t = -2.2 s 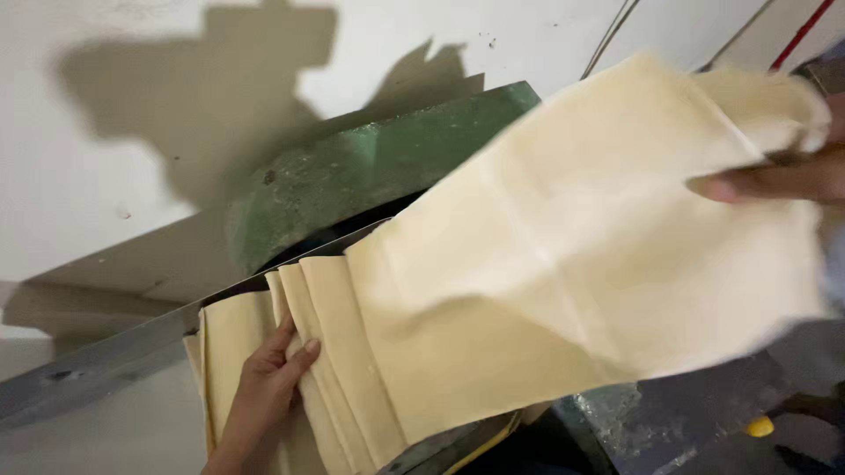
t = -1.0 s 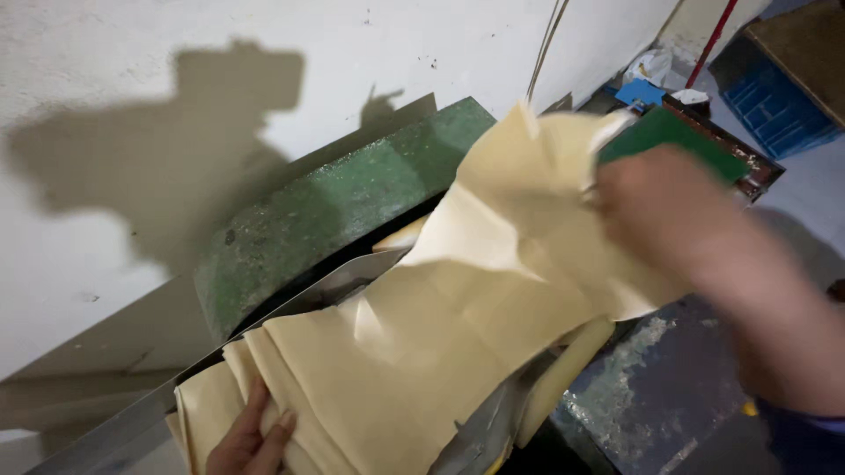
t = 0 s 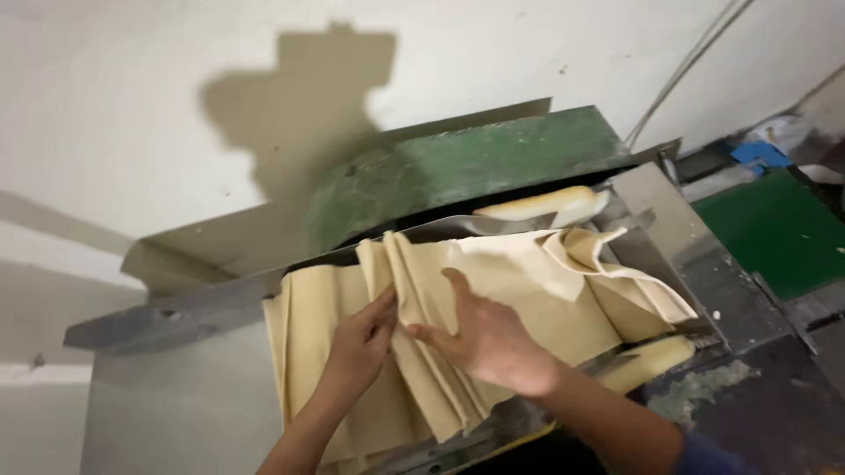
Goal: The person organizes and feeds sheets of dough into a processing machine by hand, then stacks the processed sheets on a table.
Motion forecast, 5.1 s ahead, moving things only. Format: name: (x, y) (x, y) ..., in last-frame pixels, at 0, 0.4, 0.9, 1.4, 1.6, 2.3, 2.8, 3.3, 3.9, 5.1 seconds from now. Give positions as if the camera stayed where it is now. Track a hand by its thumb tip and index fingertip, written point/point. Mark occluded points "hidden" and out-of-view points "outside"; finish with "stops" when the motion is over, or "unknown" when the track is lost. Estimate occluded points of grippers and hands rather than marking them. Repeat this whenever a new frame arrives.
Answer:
long folded cream dough sheet: (482, 303) (477, 312) (470, 325) (482, 314) (484, 311) (473, 313) (476, 311) (479, 308) (486, 310) (496, 293)
left hand: (387, 319)/(395, 285) (396, 321)/(411, 297) (357, 333)/(371, 310) (357, 328)/(368, 311) (360, 328)/(371, 309) (367, 318)/(348, 295) (395, 311)/(392, 321) (409, 279)/(396, 253) (421, 285)/(404, 260) (389, 307)/(377, 261)
right hand: (409, 327)/(447, 275) (457, 305)/(448, 314) (545, 281)/(545, 284) (529, 319)/(530, 278) (562, 316)/(543, 274) (554, 308)/(539, 269) (417, 317)/(435, 293) (439, 340)/(431, 331) (452, 320)/(443, 321) (636, 266)/(650, 286)

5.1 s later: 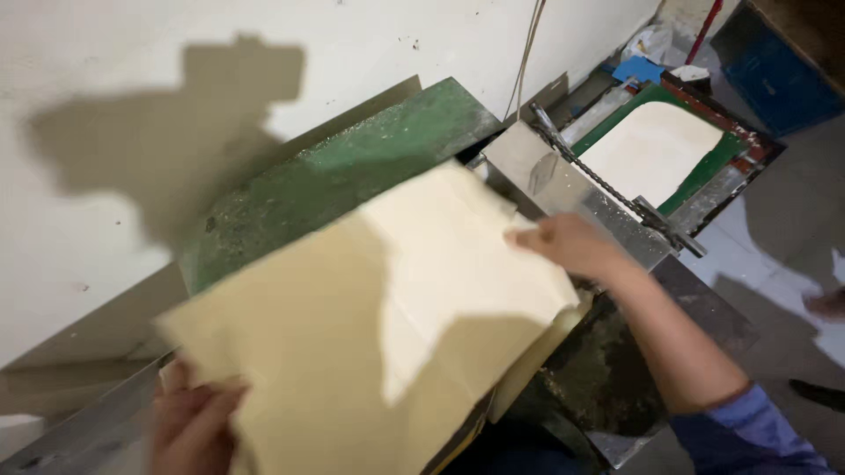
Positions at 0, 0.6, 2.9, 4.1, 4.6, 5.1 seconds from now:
long folded cream dough sheet: (376, 323) (429, 315) (408, 389) (500, 234) stops
folded cream dough sheets: (232, 430) (232, 430) (232, 430) outside (199, 404) (370, 316)
left hand: (257, 386)/(235, 336) (381, 347)/(381, 330) (372, 409)/(368, 393) outside unknown
right hand: (509, 245)/(531, 257) (670, 292)/(670, 277) (511, 424)/(502, 405) (312, 436)/(331, 413) (330, 366)/(343, 364) (423, 318)/(451, 311)

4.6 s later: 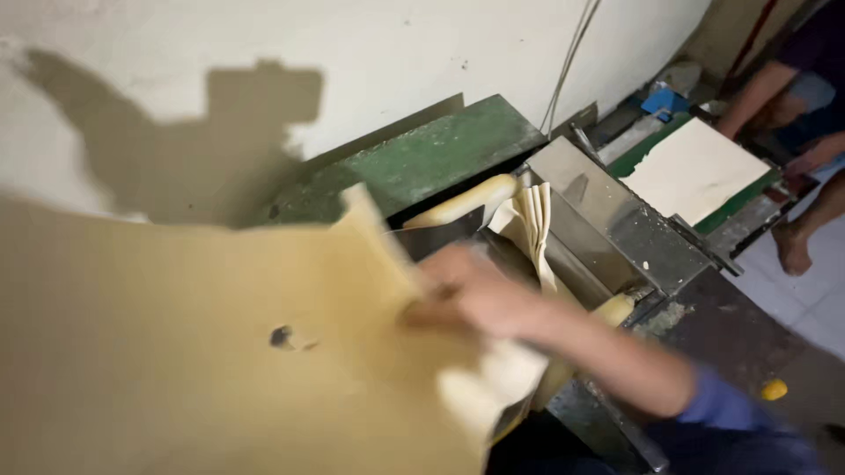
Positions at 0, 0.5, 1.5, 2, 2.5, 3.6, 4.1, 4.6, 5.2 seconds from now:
folded cream dough sheets: (277, 343) (403, 300) (451, 319) (453, 326) (463, 303) (476, 310) (469, 311) stops
right hand: (400, 313)/(407, 316) (501, 256)/(519, 260) (549, 336)/(560, 281) (561, 324)/(536, 294) (416, 410)/(428, 324) (439, 322)/(434, 290) (451, 295)/(443, 284) (460, 309)/(448, 276) (459, 303)/(449, 286)

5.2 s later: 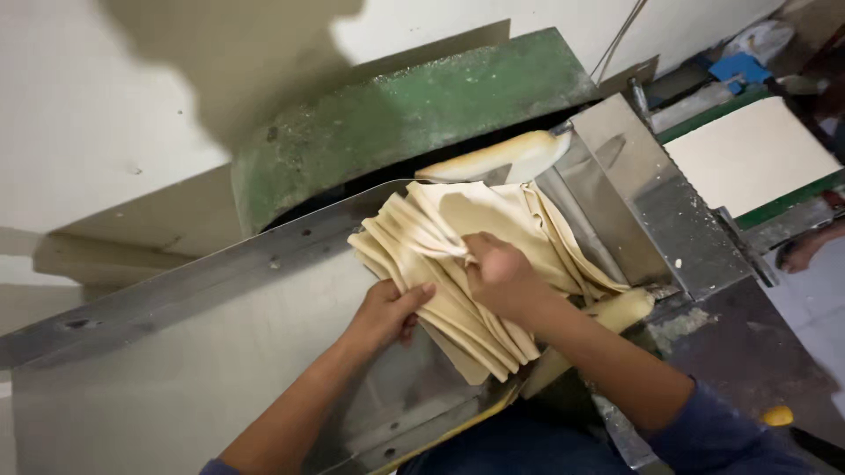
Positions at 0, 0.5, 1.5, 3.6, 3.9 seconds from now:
folded cream dough sheets: (469, 270) (461, 289) (457, 296) (517, 274) (498, 268)
left hand: (431, 287)/(423, 308) (348, 332)/(327, 363) (352, 346)/(354, 360) (566, 221)/(543, 258) (540, 267)/(522, 235)
right hand: (467, 269)/(459, 248) (584, 221)/(598, 197) (532, 259)/(543, 210) (494, 312)/(469, 300) (524, 293)/(493, 295)

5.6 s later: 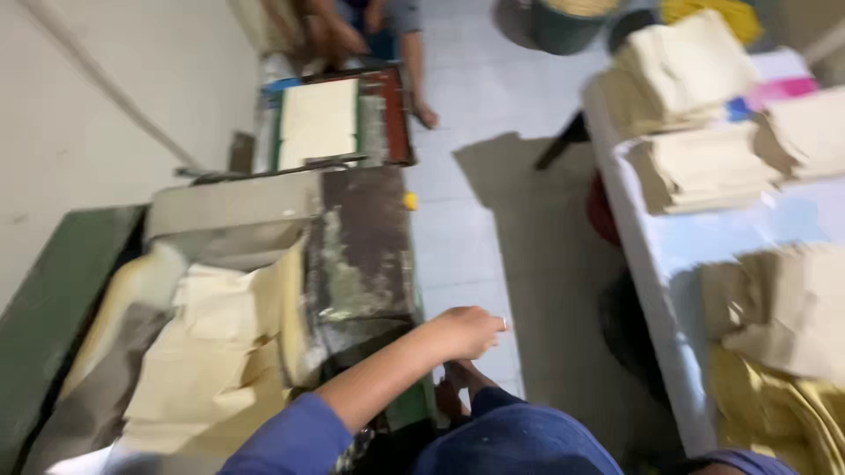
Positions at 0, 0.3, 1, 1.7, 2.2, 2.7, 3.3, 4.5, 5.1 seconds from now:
thick stack of ragged cream dough sheets: (786, 310) (786, 310) (786, 310) (786, 310) (792, 328) (803, 322) (806, 322) (699, 281) (494, 373)
left hand: (500, 343)/(506, 335) (491, 361)/(497, 355) unknown

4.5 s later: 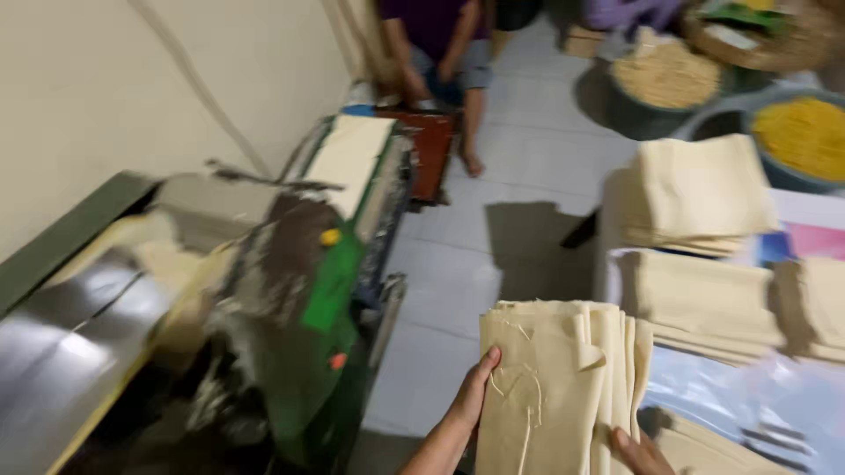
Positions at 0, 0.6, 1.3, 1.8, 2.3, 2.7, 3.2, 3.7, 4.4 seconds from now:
thick stack of ragged cream dough sheets: (554, 389) (217, 384) outside outside outside outside outside outside outside
left hand: (495, 351)/(523, 362) (145, 399)/(180, 365) unknown
right hand: (615, 432)/(603, 413) (287, 351)/(269, 368) outside outside outside outside outside outside (72, 318)/(86, 325)

